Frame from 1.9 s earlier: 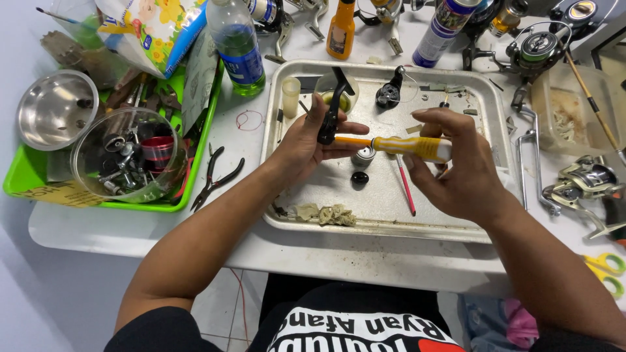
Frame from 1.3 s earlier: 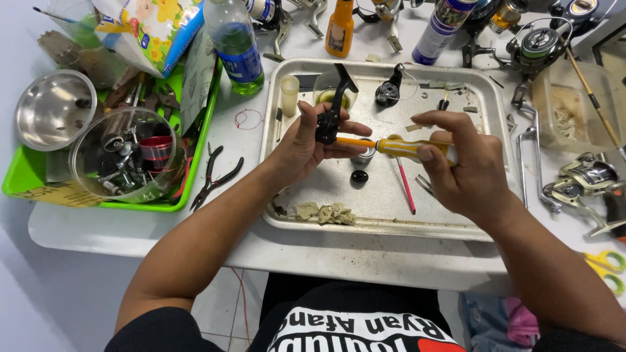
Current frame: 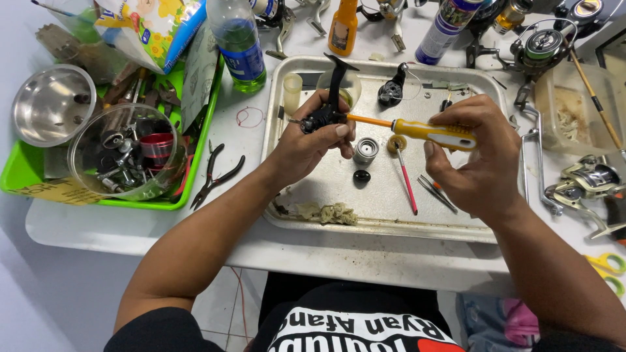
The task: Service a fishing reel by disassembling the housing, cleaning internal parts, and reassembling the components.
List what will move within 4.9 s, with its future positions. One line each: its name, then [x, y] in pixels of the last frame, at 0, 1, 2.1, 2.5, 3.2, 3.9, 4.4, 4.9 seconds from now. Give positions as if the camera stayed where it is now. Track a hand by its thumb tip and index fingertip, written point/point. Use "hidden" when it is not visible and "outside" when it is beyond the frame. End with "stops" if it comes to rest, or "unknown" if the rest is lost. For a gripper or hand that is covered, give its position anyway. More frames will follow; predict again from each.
right hand: [430, 141]/[440, 122] [431, 135]/[416, 129] [428, 131]/[436, 107] [444, 123]/[437, 102] [453, 129]/[435, 105] [451, 127]/[450, 78] [445, 124]/[446, 87] [458, 125]/[426, 118]

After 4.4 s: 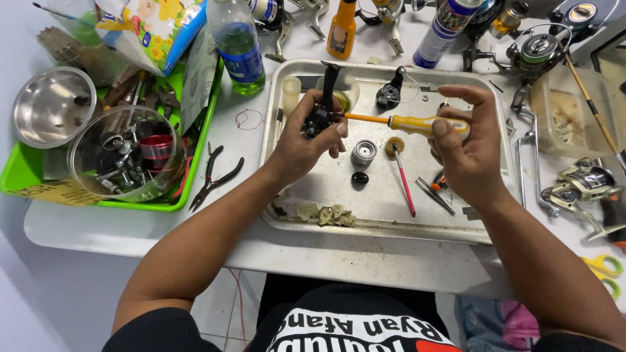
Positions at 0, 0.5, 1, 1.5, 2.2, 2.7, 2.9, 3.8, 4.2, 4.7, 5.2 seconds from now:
yellow-handled screwdriver: [403, 123] [403, 129] [407, 120] [407, 125] [408, 132] [406, 131] [406, 130] [397, 140] [393, 142] [390, 137] [390, 135]
left hand: [341, 128]/[339, 108] [343, 128]/[342, 111] [344, 125]/[338, 113] [329, 107]/[345, 119] [323, 100]/[344, 117] [322, 101]/[346, 118] [324, 102]/[345, 119] [337, 119]/[341, 116] [335, 118]/[341, 115] [331, 114]/[337, 108] [328, 112]/[334, 109]
right hand: [443, 125]/[444, 89] [456, 126]/[424, 119] [437, 137]/[456, 102] [429, 137]/[446, 109] [429, 138]/[439, 125] [425, 138]/[435, 124] [422, 139]/[433, 122] [424, 150]/[420, 123] [430, 160]/[421, 120] [423, 142]/[417, 117] [413, 146]/[424, 110]

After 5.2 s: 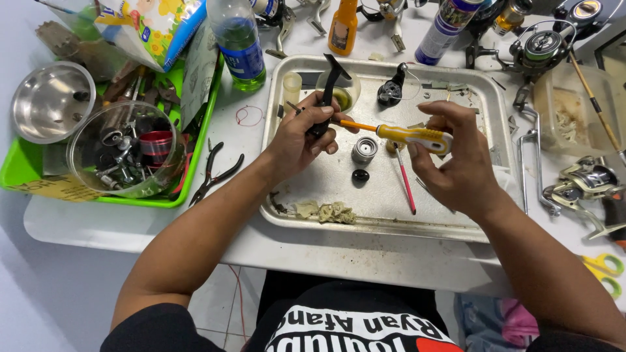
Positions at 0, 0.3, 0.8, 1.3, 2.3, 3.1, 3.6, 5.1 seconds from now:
black fishing reel body: [321, 115] [322, 116] [323, 117] [324, 119] [325, 120] [325, 120] [327, 123] [347, 158]
yellow-handled screwdriver: [391, 132] [393, 137] [393, 133] [393, 139] [393, 139] [394, 138] [396, 140] [366, 204]
left hand: [329, 109]/[336, 106] [331, 111]/[339, 108] [332, 111]/[340, 108] [332, 114]/[340, 110] [332, 113]/[341, 111] [333, 113]/[343, 111] [334, 111]/[346, 115] [356, 130]/[374, 160]
right hand: [414, 144]/[427, 107] [420, 139]/[420, 114] [414, 143]/[425, 110] [416, 156]/[423, 121] [424, 163]/[421, 122] [411, 145]/[424, 112] [426, 143]/[426, 118] [402, 146]/[420, 120]

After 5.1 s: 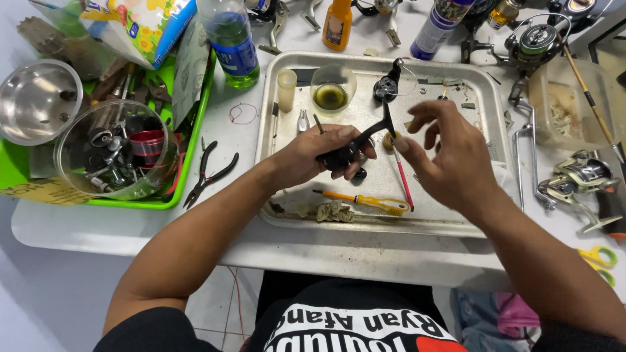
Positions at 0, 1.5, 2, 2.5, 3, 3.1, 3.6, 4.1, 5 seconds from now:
black fishing reel body: [342, 154] [353, 163] [355, 164] [358, 143] [350, 131] [347, 130] [353, 129] [353, 129] [355, 138]
left hand: [351, 126]/[370, 155] [364, 138]/[377, 169] [364, 134]/[378, 168] [337, 102]/[371, 132] [333, 100]/[363, 118] [331, 99]/[361, 119] [340, 110]/[362, 135] [348, 145]/[357, 129] [343, 158]/[361, 137]
right hand: [397, 141]/[415, 114] [384, 118]/[380, 146] [384, 114]/[382, 144] [388, 110]/[369, 132] [396, 102]/[381, 96] [388, 108]/[398, 80] [360, 137]/[371, 125] [363, 137]/[375, 130] [379, 145]/[386, 136]

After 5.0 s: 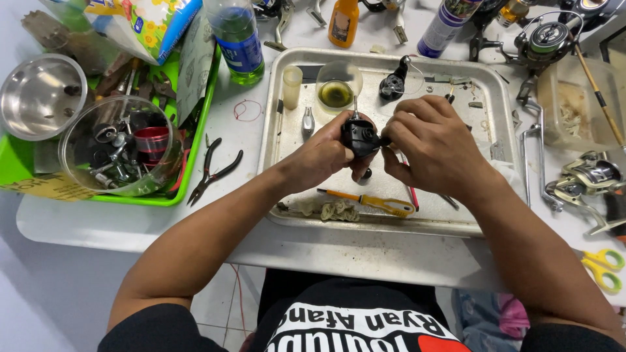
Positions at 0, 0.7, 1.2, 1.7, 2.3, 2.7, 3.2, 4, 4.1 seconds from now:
black fishing reel body: [361, 138] [362, 144] [362, 142] [363, 154] [360, 152] [361, 154] [363, 155] [377, 156] [377, 156]
left hand: [349, 159]/[368, 137] [348, 166]/[376, 133] [349, 166]/[376, 131] [364, 139]/[376, 134] [363, 128]/[370, 137] [362, 130]/[374, 135] [364, 130]/[381, 137] [356, 150]/[388, 140] [354, 150]/[388, 140]
right hand: [386, 146]/[393, 136] [381, 152]/[394, 155] [380, 154]/[393, 157] [387, 142]/[399, 151] [378, 143]/[396, 150] [379, 141]/[397, 148] [376, 141]/[401, 148] stops

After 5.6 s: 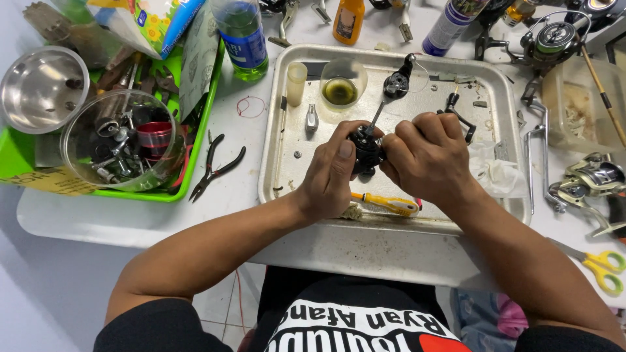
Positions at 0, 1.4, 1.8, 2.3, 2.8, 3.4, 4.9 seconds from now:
black fishing reel body: [366, 150] [372, 132] [371, 130] [373, 130] [373, 132] [372, 132] [347, 105]
yellow-handled screwdriver: [373, 198] [373, 198] [373, 198] [373, 198] [373, 198] [373, 198] [441, 130]
left hand: [343, 140]/[381, 132] [352, 113]/[383, 103] [352, 112]/[379, 100] [353, 113]/[380, 100] [353, 115]/[378, 104] [352, 113]/[378, 104] [328, 104]/[339, 79]
right hand: [379, 141]/[392, 147] [392, 133]/[406, 143] [393, 125]/[405, 139] [396, 129]/[404, 132] [395, 131]/[407, 137] [391, 135]/[400, 132] [458, 148]/[462, 138]

